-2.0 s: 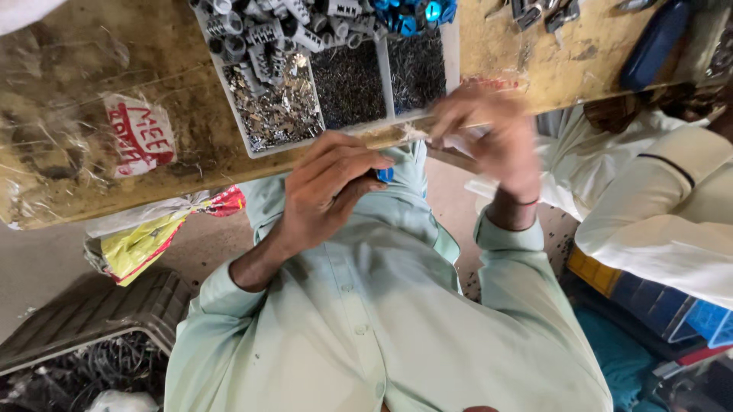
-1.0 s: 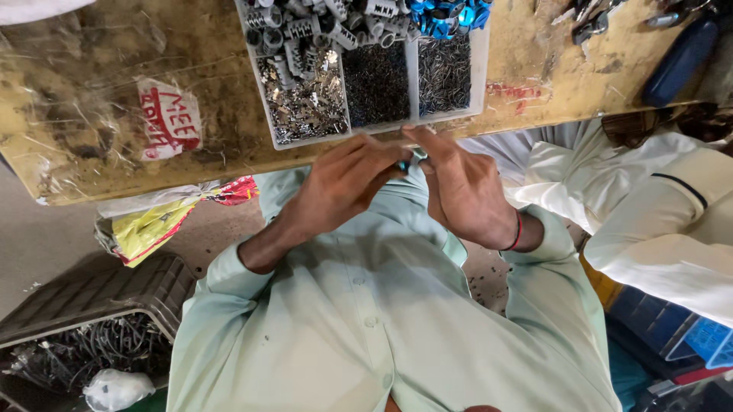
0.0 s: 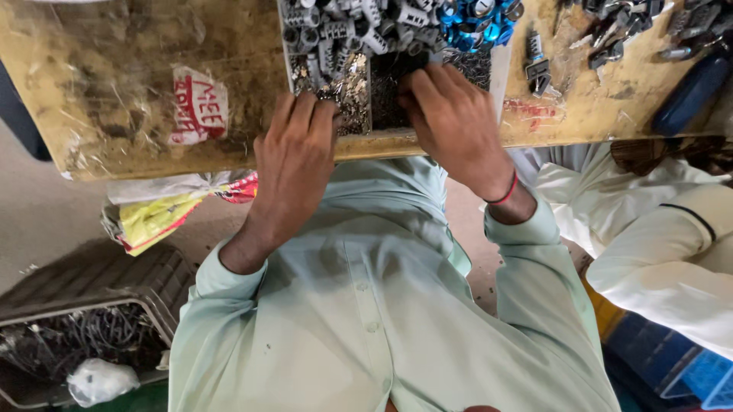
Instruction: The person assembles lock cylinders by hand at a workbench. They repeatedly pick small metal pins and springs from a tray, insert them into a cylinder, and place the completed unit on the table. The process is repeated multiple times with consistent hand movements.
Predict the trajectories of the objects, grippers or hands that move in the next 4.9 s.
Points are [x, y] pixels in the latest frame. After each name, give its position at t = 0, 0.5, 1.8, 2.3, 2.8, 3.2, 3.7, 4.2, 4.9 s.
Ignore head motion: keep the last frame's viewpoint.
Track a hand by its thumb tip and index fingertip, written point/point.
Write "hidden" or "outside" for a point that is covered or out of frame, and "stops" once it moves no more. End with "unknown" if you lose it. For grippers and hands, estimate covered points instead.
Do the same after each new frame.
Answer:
tiny metal shutter piece: hidden [338, 121] [388, 136] [406, 152] [410, 157] [398, 168] [389, 151] [405, 154] [402, 181]
left hand: [336, 122]/[331, 119] [333, 125]/[332, 117] [380, 138]/[380, 120] [399, 155]/[401, 142] [396, 161]/[402, 147] [392, 170]/[394, 158] [382, 151]/[386, 143] [394, 155]/[400, 147] [393, 182]/[402, 173]
right hand: [403, 99]/[410, 91] [420, 107]/[421, 97] [416, 144]/[414, 144] [422, 152]/[414, 150] [412, 162]/[416, 153] [408, 168]/[407, 133] [472, 100]/[480, 95] [416, 157]/[423, 151] [408, 186]/[418, 161]

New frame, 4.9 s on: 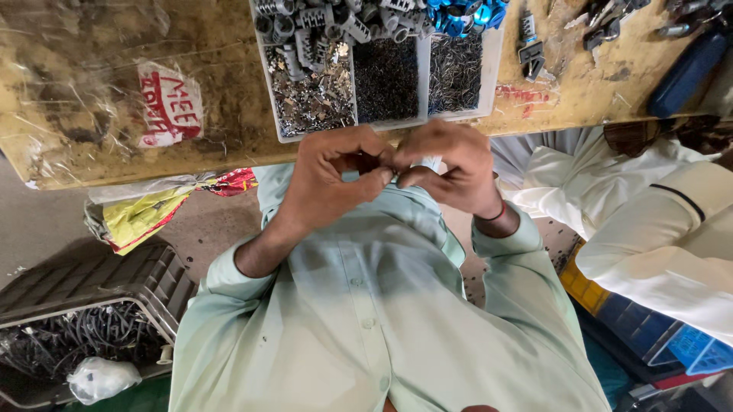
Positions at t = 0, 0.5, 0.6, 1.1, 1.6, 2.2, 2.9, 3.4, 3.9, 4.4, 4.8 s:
grey lock cylinder with blue cap: [528, 29] [528, 29] [528, 29] [528, 29] [528, 29] [528, 29] [528, 29] [528, 29] [528, 29] [535, 60] [375, 101]
black-headed keys on a ring: [531, 58] [531, 58] [531, 58] [531, 58] [531, 58] [531, 58] [531, 58] [531, 58] [531, 58] [544, 85] [404, 139]
grey slotted lock cylinder: hidden [416, 22] [405, 108] [398, 140] [391, 147] [395, 157] [402, 145] [392, 149] [382, 159] stops
blue lock cap: hidden hidden hidden hidden hidden hidden [415, 140] [397, 147] [388, 156] stops
tiny metal shutter piece: [392, 172] [389, 156] [383, 149] [388, 145] [386, 147] hidden hidden hidden hidden hidden hidden
left hand: [383, 173]/[391, 163] [380, 156]/[382, 149] [374, 150]/[378, 145] [382, 148]/[374, 152] [376, 149]/[368, 150] [390, 164]/[389, 151] [388, 167]/[394, 155] [375, 167]/[382, 152] [389, 162]/[388, 139] [389, 160]/[387, 138] [385, 158]/[378, 137]
right hand: [398, 176]/[407, 150] [420, 40]/[429, 18] [404, 109]/[405, 87] [419, 133]/[393, 121] [425, 141]/[390, 131] [460, 42]/[462, 34] [429, 150]/[414, 131] [405, 147]/[417, 138] [492, 93]/[499, 79] [544, 80]/[552, 74] [406, 153]/[424, 147]

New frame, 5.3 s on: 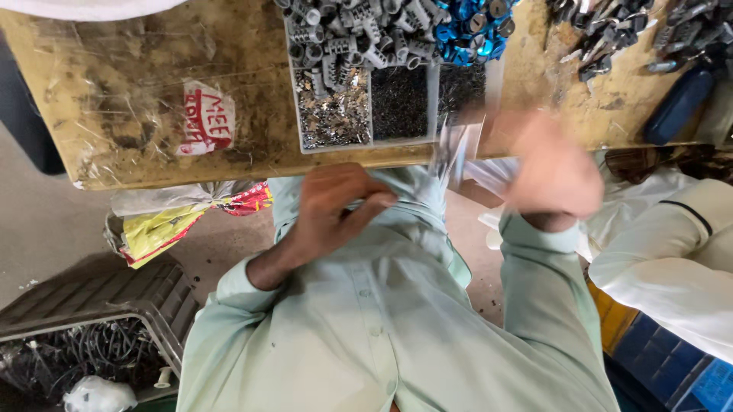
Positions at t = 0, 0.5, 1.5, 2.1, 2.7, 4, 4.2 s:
tiny metal shutter piece: hidden hidden [345, 123] [382, 136] [367, 137] [401, 155] [401, 159]
left hand: [393, 201]/[387, 196] [335, 126]/[328, 123] [338, 123]/[339, 115] [378, 138]/[372, 127] [358, 136]/[359, 131] [395, 162]/[393, 150] [391, 164]/[396, 152]
right hand: [440, 164]/[459, 117] [396, 115]/[408, 106] [419, 115]/[420, 113] [414, 139]/[416, 137] [417, 125]/[419, 120] [410, 158]/[420, 141] [418, 158]/[418, 133]

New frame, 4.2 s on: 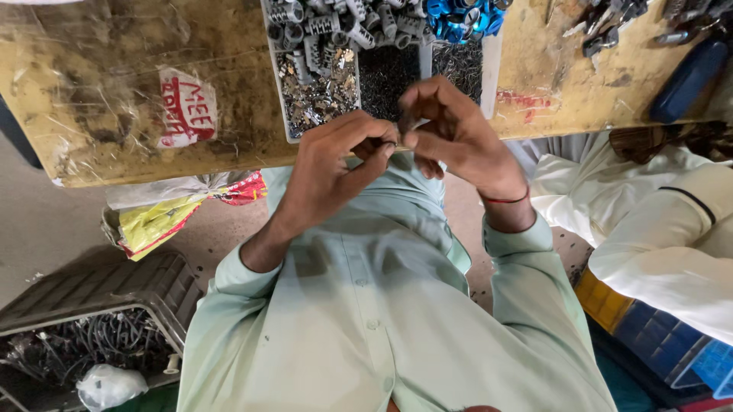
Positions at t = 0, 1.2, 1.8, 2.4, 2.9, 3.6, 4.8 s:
grey slotted lock cylinder: hidden hidden hidden [409, 112] [402, 145] [404, 140] [403, 137]
tiny metal shutter piece: [395, 144] [400, 142] [396, 160] [395, 160] [393, 152] hidden hidden
left hand: [386, 150]/[390, 138] [390, 145]/[395, 138] [390, 163]/[393, 149] [385, 160]/[389, 155] [387, 156]/[381, 152] [401, 158]/[396, 131] [388, 164]/[401, 148]
right hand: [413, 143]/[413, 116] [410, 151]/[418, 139] [403, 167]/[406, 156] [430, 114]/[424, 96] [411, 142]/[403, 130] [404, 149]/[402, 115] [426, 141]/[416, 123]

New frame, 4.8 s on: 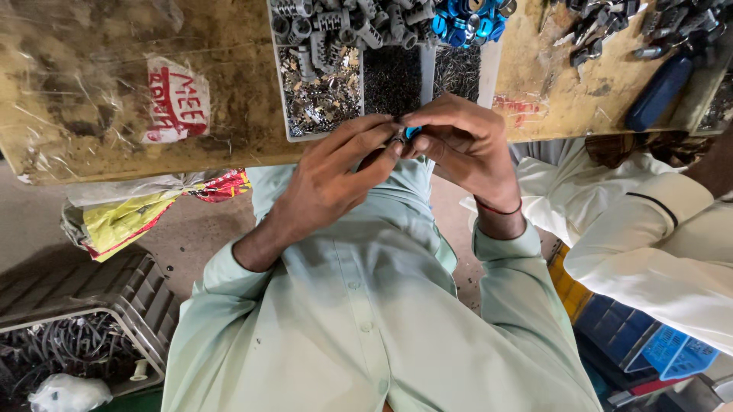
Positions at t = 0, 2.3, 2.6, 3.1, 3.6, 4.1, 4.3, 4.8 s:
grey slotted lock cylinder: [397, 137] [378, 126] [378, 136] [415, 109] [457, 78] [503, 45] stops
blue lock cap: [411, 133] [383, 124] [381, 135] [419, 109] [461, 80] [507, 48] stops
black-headed keys on a ring: hidden [619, 14] [413, 124] [499, 79] [568, 42] [518, 58] stops
tiny metal shutter piece: hidden hidden hidden hidden hidden hidden [310, 111] [297, 120]
left hand: [381, 163]/[396, 149] [374, 130]/[385, 108] [363, 143]/[385, 120] [356, 169]/[381, 142] [325, 109]/[327, 92] [306, 103]/[295, 97] [307, 115]/[297, 109] [300, 116]/[288, 114]
right hand: [418, 142]/[410, 123] [579, 58]/[615, 21] [408, 132]/[403, 106] [409, 155]/[394, 122] [523, 71]/[557, 36] [376, 97]/[384, 86] [381, 95]/[391, 88] [396, 89]/[399, 90]

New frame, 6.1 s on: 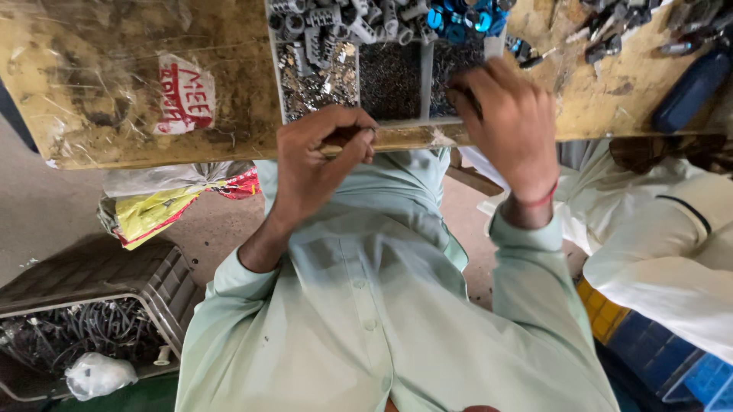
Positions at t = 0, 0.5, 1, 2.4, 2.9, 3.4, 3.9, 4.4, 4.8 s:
tiny metal shutter piece: [374, 130] [387, 135] [400, 129] [391, 156] [390, 148] [399, 150] [398, 146] [394, 144] [390, 146]
left hand: [364, 133]/[370, 128] [380, 139]/[382, 128] [391, 133]/[397, 127] [386, 158]/[387, 152] [385, 151]/[385, 146] [392, 153]/[394, 147] [392, 149]/[394, 144] [389, 144]/[384, 147] [383, 149]/[375, 152]
right hand: [447, 94]/[451, 89] [464, 93]/[472, 92] [408, 140]/[417, 132] [401, 167]/[404, 150] [449, 4]/outside outside outside [413, 137]/[409, 123] [418, 148]/[404, 142]

